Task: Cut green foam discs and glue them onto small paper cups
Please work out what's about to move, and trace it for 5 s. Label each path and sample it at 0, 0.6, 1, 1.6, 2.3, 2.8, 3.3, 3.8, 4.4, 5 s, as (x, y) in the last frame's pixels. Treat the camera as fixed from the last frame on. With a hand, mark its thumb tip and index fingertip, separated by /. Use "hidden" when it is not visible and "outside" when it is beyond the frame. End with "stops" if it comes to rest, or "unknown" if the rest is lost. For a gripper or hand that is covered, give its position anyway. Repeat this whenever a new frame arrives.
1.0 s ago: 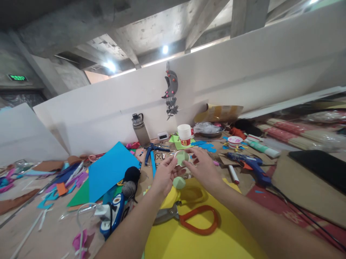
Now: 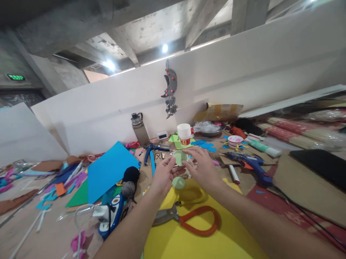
left hand: (177, 157)/(178, 157) (178, 157)/(178, 157) (178, 157)/(180, 156) (182, 160)/(184, 158) (181, 158)/(182, 161) (183, 165)/(182, 164) (183, 160)/(184, 157) (183, 160)/(181, 160) (181, 159)/(182, 158) (177, 157)/(177, 157)
right hand: (185, 159)/(182, 151) (185, 159)/(182, 152) (187, 158)/(184, 151) (189, 155)/(187, 155) (190, 154)/(189, 156) (192, 152)/(192, 154) (187, 157)/(186, 158) (186, 157)/(186, 158) (184, 161)/(182, 159) (187, 157)/(183, 154)

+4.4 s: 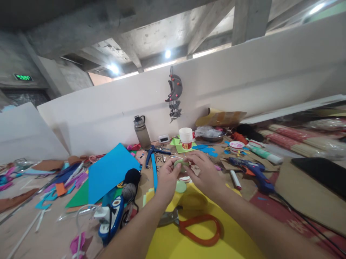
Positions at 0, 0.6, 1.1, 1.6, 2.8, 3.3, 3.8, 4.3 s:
light green foam disc: (180, 165) (181, 166) (171, 162) (171, 163) (174, 162) stops
blue hot glue gun: (254, 172) (254, 172) hidden hidden (201, 158) (200, 160) stops
left hand: (183, 162)/(184, 161) (180, 160)/(180, 160) (171, 155)/(172, 157) (172, 156)/(173, 158) (172, 158)/(173, 158) stops

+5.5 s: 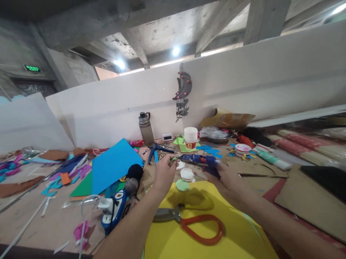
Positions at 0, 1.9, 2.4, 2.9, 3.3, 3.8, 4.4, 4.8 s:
light green foam disc: (177, 160) (179, 159) (181, 160) (184, 162) stops
left hand: (177, 160)/(179, 159) (178, 155)/(177, 156) (180, 156)/(179, 157) (186, 159)/(184, 160) (188, 162)/(186, 164) (183, 158)/(182, 163) (190, 163)/(185, 166) (192, 163)/(185, 165)

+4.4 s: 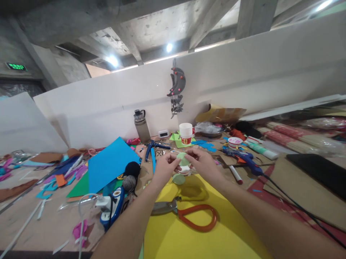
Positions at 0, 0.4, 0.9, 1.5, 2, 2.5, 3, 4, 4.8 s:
light green foam disc: (182, 159) (182, 158) (181, 158) (181, 157) (182, 157) (181, 157) (181, 160) (183, 167) (182, 162)
left hand: (185, 157)/(180, 161) (186, 157)/(181, 160) (186, 157)/(179, 160) (187, 157)/(180, 160) (181, 154)/(179, 155) (180, 155)/(180, 154) (182, 158)/(178, 160) (180, 164)/(178, 165) (184, 162)/(180, 159)
right hand: (186, 155)/(183, 155) (187, 155)/(183, 152) (187, 156)/(181, 151) (187, 157)/(183, 156) (185, 154)/(184, 151) (184, 157)/(182, 150) (182, 166)/(178, 154) (186, 172)/(184, 170) (187, 162)/(182, 158)

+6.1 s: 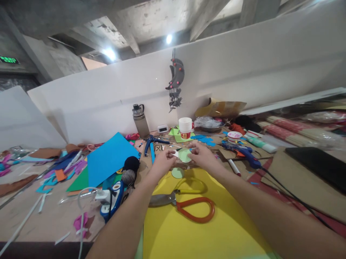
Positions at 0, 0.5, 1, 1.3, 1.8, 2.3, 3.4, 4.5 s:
light green foam disc: (177, 173) (178, 172) (177, 159) (177, 154) (186, 145) (189, 142) (179, 152) (174, 158)
left hand: (179, 159)/(179, 154) (178, 175)/(182, 167) (177, 152)/(173, 155) (175, 147)/(180, 152) (175, 149)/(174, 155) (177, 159)/(176, 153) (182, 152)/(179, 146) (174, 159)/(172, 152)
right hand: (189, 155)/(187, 149) (189, 159)/(186, 153) (177, 168)/(173, 154) (178, 160)/(175, 147) (185, 148)/(184, 143) (187, 146)/(188, 141) (182, 154)/(179, 145) (187, 165)/(182, 154)

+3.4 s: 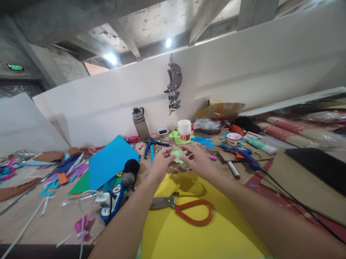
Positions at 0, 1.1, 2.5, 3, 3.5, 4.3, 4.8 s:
light green foam disc: hidden (186, 162) (183, 152) hidden hidden hidden hidden
light green foam disc: (177, 155) (173, 160) (173, 155) (171, 151) (160, 146) stops
small white cap-like cup: (175, 158) (173, 163) (173, 157) (171, 153) (161, 148) stops
small white cap-like cup: hidden (186, 164) (183, 155) hidden hidden hidden hidden
left hand: (180, 154)/(178, 149) (173, 161)/(172, 155) (171, 151)/(171, 150) (170, 149)/(167, 147) (158, 146)/(156, 143) stops
right hand: (181, 156)/(178, 147) (187, 167)/(182, 156) (181, 156)/(183, 142) (177, 158)/(179, 144) (173, 169)/(171, 172) (190, 162)/(187, 163) (188, 170)/(179, 172)

